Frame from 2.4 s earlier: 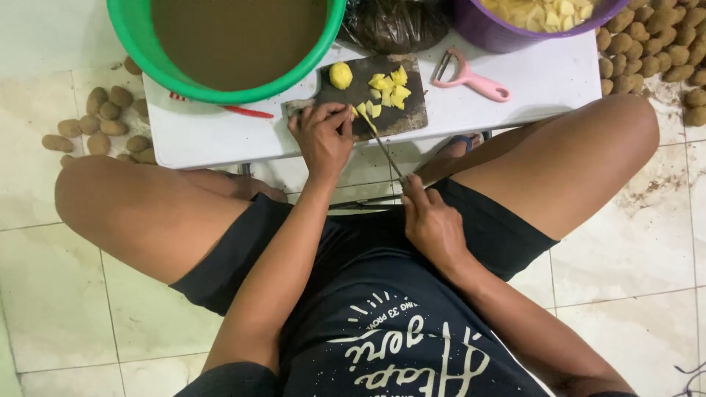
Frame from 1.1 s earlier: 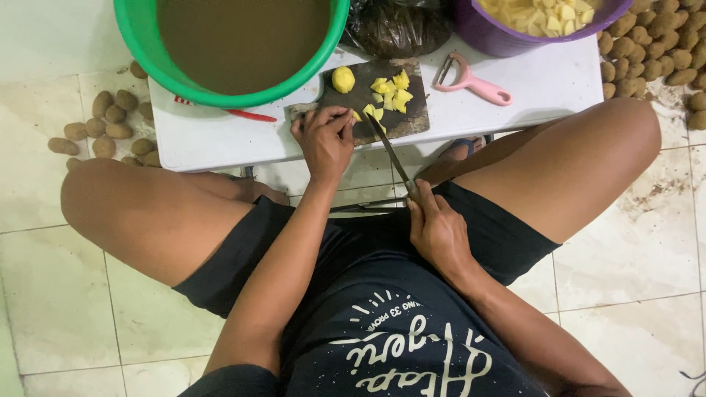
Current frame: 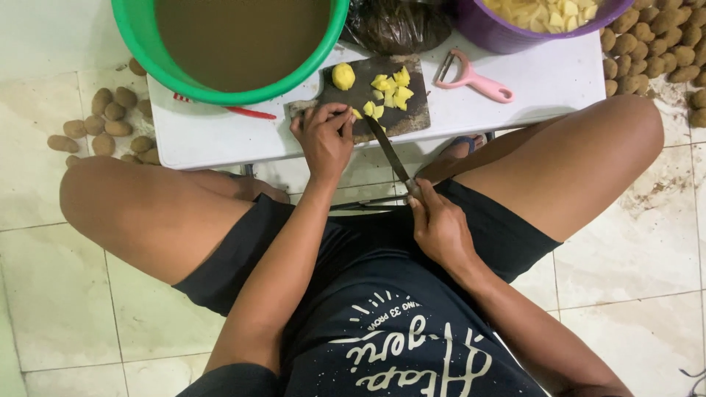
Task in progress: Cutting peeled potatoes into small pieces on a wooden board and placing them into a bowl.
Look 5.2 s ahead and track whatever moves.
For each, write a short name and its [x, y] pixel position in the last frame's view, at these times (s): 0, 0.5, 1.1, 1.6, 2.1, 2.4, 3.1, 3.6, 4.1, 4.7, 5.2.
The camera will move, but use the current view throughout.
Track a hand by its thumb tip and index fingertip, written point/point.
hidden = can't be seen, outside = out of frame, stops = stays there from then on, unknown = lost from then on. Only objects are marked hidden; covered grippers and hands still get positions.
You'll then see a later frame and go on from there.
kitchen knife: [394, 160] [387, 160] [384, 154] [397, 160] [405, 154] [395, 157] [391, 153] [404, 154] [392, 144] [435, 142] [390, 158]
left hand: [354, 114]/[353, 112] [349, 120]/[350, 116] [348, 121]/[349, 118] [354, 116]/[355, 113] [356, 119]/[355, 109] [350, 115]/[352, 110] [347, 112]/[346, 111] [350, 113]/[347, 111] [330, 108]/[338, 100] [396, 123]/[399, 117] [350, 102]/[333, 74]
right hand: [411, 200]/[416, 177] [404, 195]/[405, 169] [403, 189]/[404, 164] [415, 201]/[418, 177] [421, 196]/[430, 171] [414, 194]/[417, 169] [408, 184]/[409, 162] [427, 192]/[431, 170] [410, 179]/[412, 156] [457, 178]/[457, 161] [411, 195]/[413, 171]

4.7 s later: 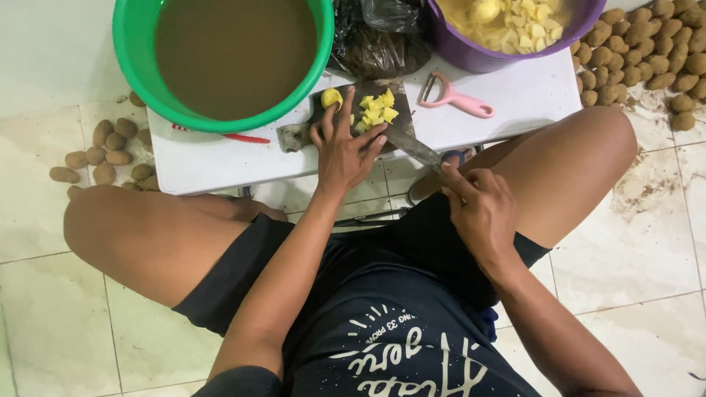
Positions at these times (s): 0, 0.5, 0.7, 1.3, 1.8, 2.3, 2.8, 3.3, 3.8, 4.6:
kitchen knife: [421, 152] [380, 170] [377, 162] [378, 161] [375, 159] [376, 160] [379, 164] [379, 160] [370, 159] [369, 161]
peeled potato wedge: hidden hidden hidden hidden hidden [330, 115] [337, 122] [337, 125] stops
left hand: [384, 136]/[387, 131] [340, 118]/[322, 94] [343, 114]/[333, 97] [345, 110]/[334, 99] [336, 118]/[323, 108] [343, 121]/[325, 114] [334, 131]/[331, 123] stops
right hand: [446, 186]/[444, 169] [402, 204]/[403, 181] [404, 198]/[405, 175] [402, 197]/[406, 176] [401, 195]/[403, 174] [402, 193]/[404, 173] [402, 191]/[405, 174] [400, 195]/[404, 176] [390, 198]/[391, 173] [388, 200]/[389, 175]

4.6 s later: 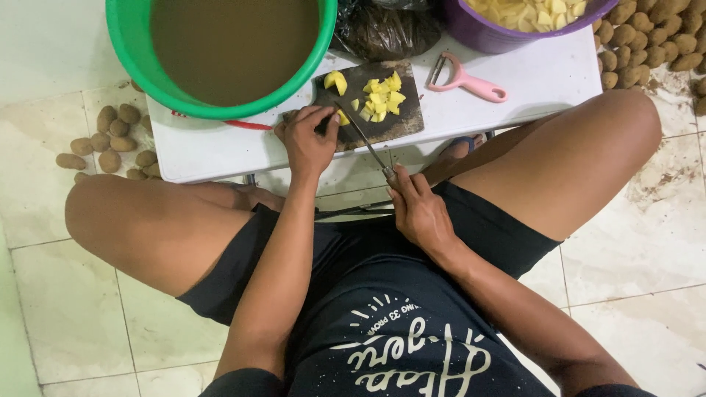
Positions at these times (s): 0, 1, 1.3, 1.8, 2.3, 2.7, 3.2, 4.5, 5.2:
kitchen knife: [372, 150] [373, 153] [372, 152] [359, 133] [368, 140] [371, 144] [373, 151] [384, 154] [375, 152]
right hand: [391, 190]/[393, 165] [393, 190]/[396, 164] [391, 191]/[392, 164] [379, 174]/[382, 149] [388, 180]/[389, 155] [391, 186]/[392, 162] [391, 186]/[391, 162] [403, 191]/[405, 167] [395, 190]/[394, 165]

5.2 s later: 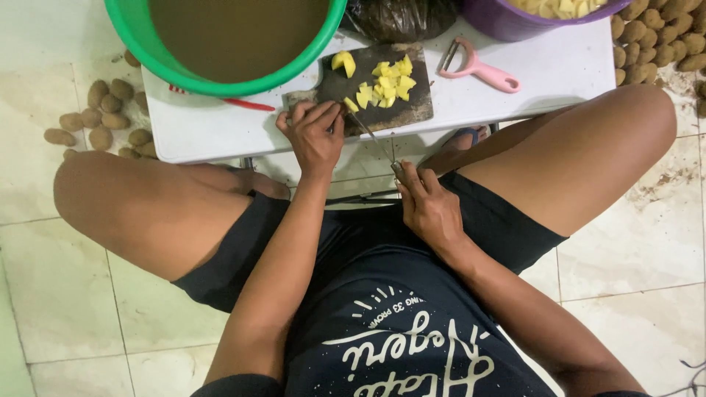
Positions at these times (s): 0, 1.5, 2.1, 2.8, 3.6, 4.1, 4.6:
kitchen knife: [379, 144] [377, 141] [377, 142] [380, 141] [412, 135] [419, 135] [402, 133]
left hand: [339, 109]/[339, 103] [336, 107]/[335, 103] [334, 105]/[334, 103] [339, 101]/[338, 101] [389, 118]/[388, 108] [348, 110]/[337, 101] [347, 107]/[349, 100]
right hand: [399, 185]/[399, 158] [398, 176]/[398, 151] [398, 177]/[398, 152] [401, 178]/[401, 153] [438, 171]/[433, 152] [441, 176]/[445, 150] [423, 178]/[428, 152]

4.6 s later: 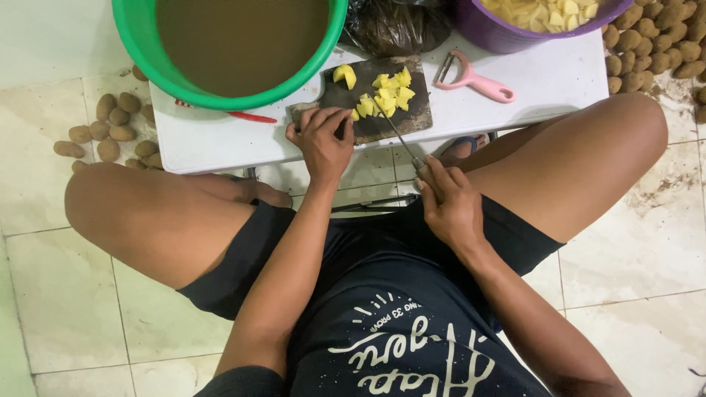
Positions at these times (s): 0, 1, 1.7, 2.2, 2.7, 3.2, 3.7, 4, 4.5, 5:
kitchen knife: [402, 140] [381, 146] [368, 129] [379, 133] [382, 130] [390, 136] [383, 144] stops
left hand: [348, 115]/[350, 109] [344, 120]/[343, 119] [344, 116]/[345, 117] [349, 120]/[348, 118] [366, 127]/[369, 125] [385, 128]/[382, 118] [346, 122]/[341, 118] stops
right hand: [422, 184]/[427, 158] [404, 185]/[399, 162] [394, 166]/[389, 142] [405, 170]/[404, 146] [411, 173]/[408, 148] [416, 174]/[410, 153] [407, 180]/[403, 155] stops

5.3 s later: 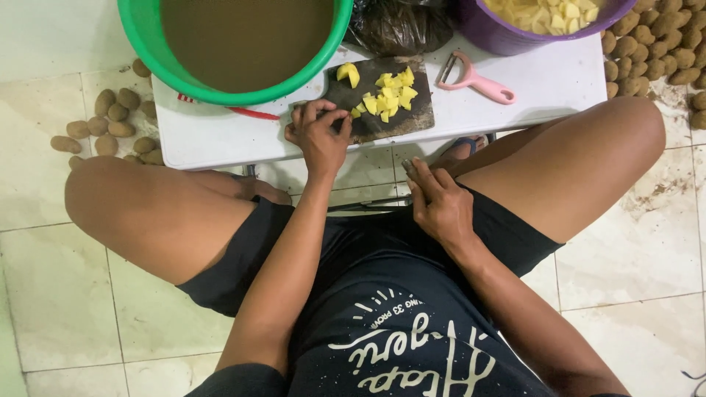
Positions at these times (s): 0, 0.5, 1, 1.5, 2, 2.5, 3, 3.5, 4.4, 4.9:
kitchen knife: [389, 147] [381, 146] [376, 138] [400, 157] [387, 154] [386, 153] [383, 148] [387, 145] [382, 153] [388, 142]
left hand: [347, 116]/[347, 116] [346, 120]/[344, 117] [342, 114]/[343, 116] [347, 116]/[346, 120] [346, 117]/[345, 118] [345, 119]/[345, 120] [346, 118]/[345, 119] [345, 119]/[343, 119] [329, 105]/[332, 94] [347, 93]/[359, 73]
right hand: [414, 181]/[412, 158] [407, 185]/[403, 164] [401, 178]/[396, 156] [422, 196]/[422, 171] [410, 193]/[409, 171] [411, 190]/[408, 167] [407, 184]/[402, 161] [412, 180]/[407, 157] [408, 192]/[405, 171] [411, 183]/[412, 158]

